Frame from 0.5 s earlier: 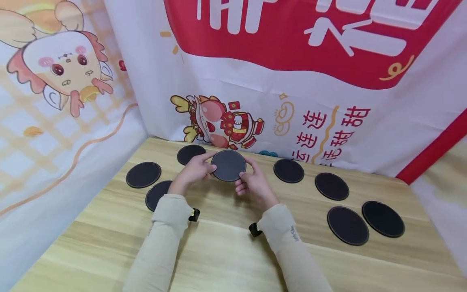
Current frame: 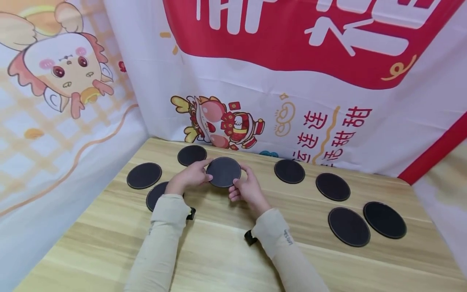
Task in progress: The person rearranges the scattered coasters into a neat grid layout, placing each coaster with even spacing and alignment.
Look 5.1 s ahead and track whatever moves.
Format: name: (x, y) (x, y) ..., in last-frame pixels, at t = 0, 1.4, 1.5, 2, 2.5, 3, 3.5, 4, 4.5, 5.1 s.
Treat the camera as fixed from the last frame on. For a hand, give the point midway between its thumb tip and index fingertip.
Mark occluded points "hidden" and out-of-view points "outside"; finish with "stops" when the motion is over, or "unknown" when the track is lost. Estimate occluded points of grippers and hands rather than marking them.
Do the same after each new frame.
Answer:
round black coaster: (223, 172) (221, 181) stops
left hand: (210, 167) (206, 175) (206, 175) (206, 176) (208, 175) (209, 176) (239, 172) (279, 163) (282, 164) (277, 166)
right hand: (233, 172) (233, 186) (233, 186) (234, 185) (234, 186) (234, 186) (262, 172) (297, 167) (299, 169) (304, 166)

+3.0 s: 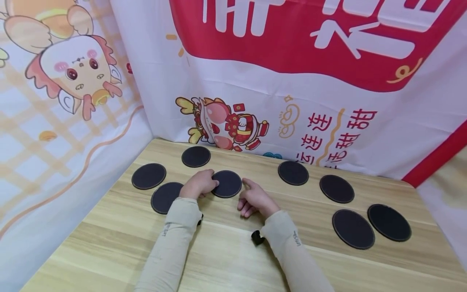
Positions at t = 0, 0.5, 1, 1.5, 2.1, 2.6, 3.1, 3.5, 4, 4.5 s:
round black coaster: (293, 173) (293, 173) (294, 173) (296, 173) (295, 171) (295, 168) (287, 165) (278, 163) (267, 175) (261, 184)
left hand: (213, 177) (243, 173) (283, 164) (286, 166) (280, 167) (279, 165) (271, 159) (264, 158) (253, 169) (247, 179)
right hand: (238, 187) (266, 173) (301, 169) (302, 171) (307, 168) (308, 165) (295, 161) (287, 159) (273, 170) (267, 180)

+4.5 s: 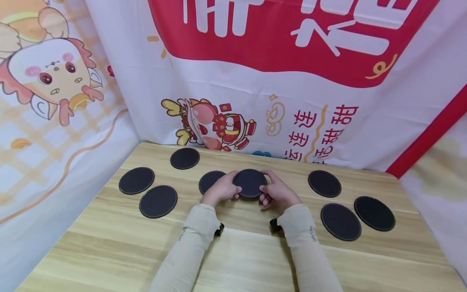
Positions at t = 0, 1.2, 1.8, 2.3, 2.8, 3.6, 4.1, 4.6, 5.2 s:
round black coaster: (250, 183) (249, 188) (250, 188) (252, 193) stops
round black coaster: (158, 201) (158, 201) (158, 201) (158, 201) (158, 201) (159, 201) (162, 202) (163, 203) (169, 200)
left hand: (237, 179) (232, 183) (233, 184) (235, 179) (224, 169) (157, 191) (155, 197) stops
right hand: (256, 178) (255, 183) (257, 183) (264, 176) (228, 182) (182, 206) (171, 214) (172, 212) (179, 200)

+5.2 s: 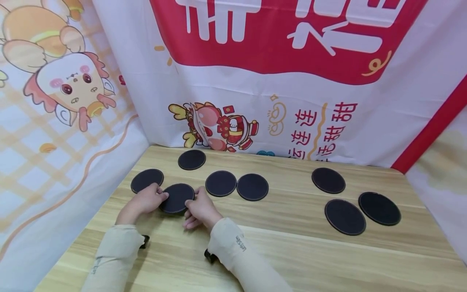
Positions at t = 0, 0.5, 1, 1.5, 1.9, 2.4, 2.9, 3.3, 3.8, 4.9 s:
round black coaster: (177, 198) (188, 187) (205, 179) (225, 175) (241, 172) (260, 174) (272, 178) (280, 179) (283, 180) (285, 188)
left hand: (161, 195) (174, 184) (191, 175) (211, 171) (226, 168) (244, 170) (257, 173) (265, 174) (269, 176) (271, 185)
right hand: (186, 197) (199, 183) (214, 175) (233, 171) (249, 169) (267, 171) (279, 175) (286, 178) (290, 178) (293, 186)

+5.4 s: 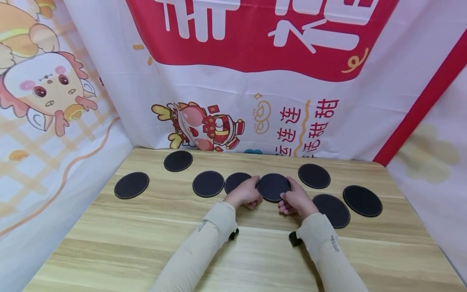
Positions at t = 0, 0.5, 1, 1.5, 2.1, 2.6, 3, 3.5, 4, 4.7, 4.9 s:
round black coaster: (331, 211) (331, 211) (331, 211) (331, 211) (331, 211) (331, 211) (331, 211) (319, 193) (303, 184) (321, 210) (331, 223)
round black coaster: (314, 176) (314, 176) (314, 176) (314, 176) (314, 176) (314, 176) (314, 176) (314, 176) (314, 176) (333, 207) (340, 219)
left hand: (257, 187) (257, 188) (258, 189) (263, 186) (290, 195) (313, 203) (314, 201) (301, 188) (290, 179) (305, 201) (312, 210)
right hand: (281, 186) (280, 185) (280, 188) (297, 190) (328, 198) (340, 211) (339, 210) (326, 192) (311, 185) (324, 221) (334, 232)

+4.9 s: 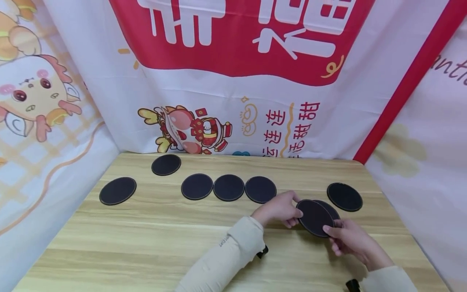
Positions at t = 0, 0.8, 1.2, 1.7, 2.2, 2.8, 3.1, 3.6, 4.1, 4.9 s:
round black coaster: (315, 218) (299, 180) (297, 186) (296, 189) (293, 189) stops
left hand: (298, 207) (283, 177) (283, 183) (278, 186) (272, 185) (272, 185) (273, 186) (301, 212) (311, 218) (305, 210)
right hand: (319, 227) (306, 177) (303, 184) (302, 186) (299, 185) (300, 189) (302, 188) (330, 212) (335, 222) (338, 217)

